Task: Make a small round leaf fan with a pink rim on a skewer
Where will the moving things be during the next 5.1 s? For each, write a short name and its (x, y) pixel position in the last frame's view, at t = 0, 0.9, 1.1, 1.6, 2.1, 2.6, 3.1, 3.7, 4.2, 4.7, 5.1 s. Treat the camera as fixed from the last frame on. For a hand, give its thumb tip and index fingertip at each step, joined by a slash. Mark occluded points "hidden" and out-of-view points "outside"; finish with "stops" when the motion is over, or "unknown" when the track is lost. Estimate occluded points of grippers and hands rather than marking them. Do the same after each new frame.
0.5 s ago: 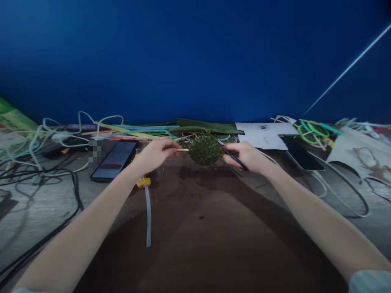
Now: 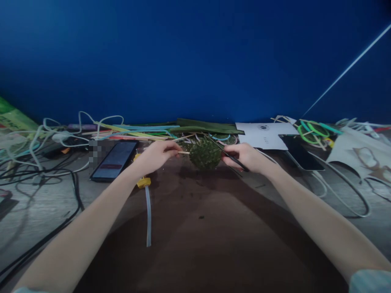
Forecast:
round woven leaf fan on a skewer: (205, 155) (204, 159) (204, 160) (204, 165) (204, 167) (205, 170) (205, 171) (205, 177) (204, 177) (204, 171) (206, 158)
black-handled scissors: (227, 154) (227, 160) (227, 159) (226, 161) (226, 162) (225, 164) (225, 164) (224, 167) (223, 167) (225, 157) (224, 147)
left hand: (177, 151)/(181, 155) (177, 153)/(180, 157) (177, 153)/(180, 158) (178, 156)/(181, 160) (178, 157)/(181, 161) (180, 159)/(182, 164) (179, 159)/(182, 163) (180, 161)/(183, 166) (180, 160)/(183, 164) (181, 157)/(183, 162) (180, 141)/(168, 127)
right hand: (223, 159)/(233, 163) (223, 164)/(228, 168) (224, 163)/(228, 169) (222, 167)/(228, 171) (224, 169)/(229, 171) (222, 171)/(230, 173) (225, 171)/(231, 174) (224, 175)/(229, 177) (225, 175)/(229, 177) (215, 165)/(219, 165) (215, 157)/(220, 156)

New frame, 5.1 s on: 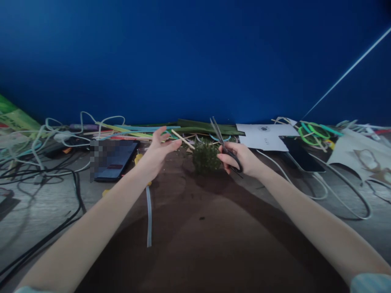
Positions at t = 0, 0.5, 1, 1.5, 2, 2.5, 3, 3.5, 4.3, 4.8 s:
round woven leaf fan on a skewer: (206, 159) (199, 157) (196, 154) (196, 154) (196, 154) (195, 160) (195, 163) (194, 162) (194, 162) (189, 159)
black-handled scissors: (225, 147) (222, 150) (219, 163) (219, 162) (220, 158) (217, 162) stops
left hand: (181, 142)/(169, 127) (192, 158)/(193, 153) (189, 153)/(188, 149) (190, 154)/(189, 150) (188, 153)/(188, 148) (190, 154)/(190, 148) (191, 157)/(192, 150) (191, 155)/(192, 148) (190, 155)/(192, 147) (186, 151)/(186, 143)
right hand: (215, 158)/(221, 157) (212, 159)/(216, 160) (214, 168)/(217, 170) (214, 167)/(217, 170) (213, 164)/(217, 168) (212, 168)/(217, 172) (211, 171)/(218, 174) (212, 170)/(217, 173) (213, 170)/(218, 174) (215, 169)/(220, 172)

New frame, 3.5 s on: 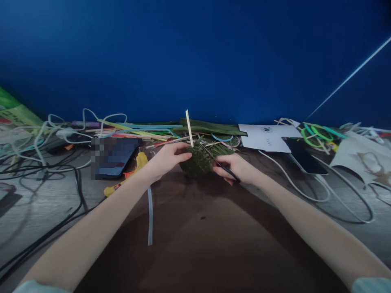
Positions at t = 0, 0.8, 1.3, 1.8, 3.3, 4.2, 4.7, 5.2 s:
left hand: (193, 154)/(194, 147) (192, 154)/(194, 146) (189, 150)/(189, 142) (188, 151)/(189, 141) (190, 153)/(189, 149) (196, 158)/(194, 155) (189, 151)/(188, 146) (189, 152)/(188, 148)

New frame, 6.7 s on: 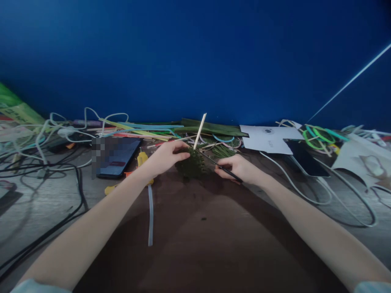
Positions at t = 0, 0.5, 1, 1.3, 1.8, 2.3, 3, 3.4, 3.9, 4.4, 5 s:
round woven leaf fan on a skewer: (191, 164) (191, 164) (191, 166) (191, 165) (194, 168) (190, 165) (180, 148) (177, 145) (174, 143) (164, 132) (190, 172)
black-handled scissors: (221, 167) (221, 167) (219, 167) (220, 167) (219, 168) (224, 161) (237, 146) (240, 144) (226, 174) (204, 131) (224, 137)
left hand: (190, 154)/(190, 153) (190, 154)/(190, 153) (191, 158)/(193, 153) (192, 157)/(193, 153) (195, 160)/(195, 158) (191, 157)/(191, 153) (177, 141)/(178, 140) (173, 138)/(173, 139) (169, 136)/(170, 136) (157, 129)/(156, 128) (187, 163)/(190, 162)
right hand: (216, 171)/(221, 176) (215, 172)/(222, 176) (214, 173)/(221, 177) (215, 173)/(222, 177) (215, 174)/(222, 178) (214, 166)/(220, 170) (226, 148)/(222, 145) (229, 144)/(223, 141) (223, 190)/(211, 176) (195, 131)/(193, 131) (219, 137)/(211, 140)

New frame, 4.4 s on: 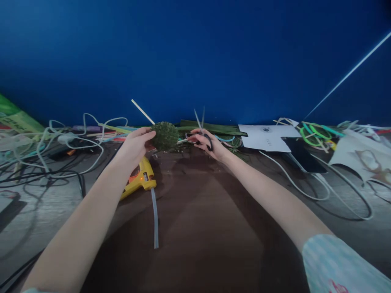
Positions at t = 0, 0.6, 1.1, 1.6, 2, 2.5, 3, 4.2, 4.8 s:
round woven leaf fan on a skewer: (164, 136) (192, 174) (184, 162) (190, 167) (191, 159) (205, 159) (202, 157) (172, 179) (182, 179)
black-handled scissors: (203, 133) (224, 139) (219, 142) (225, 174) stops
yellow hot glue gun: (144, 175) (144, 175) (144, 175) (144, 175) (144, 175) (148, 170) (203, 191) (221, 182) (248, 165)
left hand: (157, 133)/(157, 132) (188, 166)/(191, 164) (182, 154)/(182, 154) (188, 160)/(190, 158) (187, 152)/(190, 149) (198, 153)/(203, 150) (194, 151)/(198, 146) (167, 173)/(168, 172) (176, 174)/(175, 173)
right hand: (195, 134)/(193, 133) (219, 139)/(211, 142) (212, 144)/(207, 145) (235, 185)/(224, 166) (193, 204)/(197, 211) (146, 204)/(140, 200) (209, 212)/(198, 211) (226, 200)/(230, 202) (249, 187)/(242, 178)

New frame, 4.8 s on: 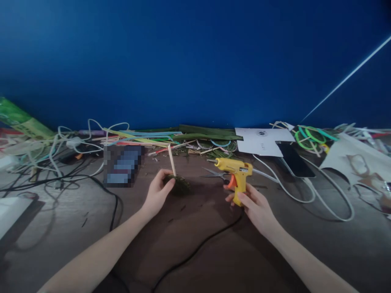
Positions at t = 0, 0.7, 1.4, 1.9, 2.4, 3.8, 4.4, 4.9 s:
yellow hot glue gun: (237, 173) (225, 179) (222, 187) (223, 185) (223, 185) (226, 184) stops
left hand: (174, 179)/(173, 179) (179, 189)/(181, 187) (180, 191)/(183, 189) (180, 192)/(182, 189) (180, 192)/(182, 188) (179, 190)/(182, 187) stops
right hand: (238, 193)/(234, 183) (225, 201)/(221, 191) (221, 199)/(220, 203) (221, 199)/(222, 206) (222, 198)/(223, 203) (224, 197)/(224, 201) (225, 196)/(226, 201) (225, 196)/(228, 201)

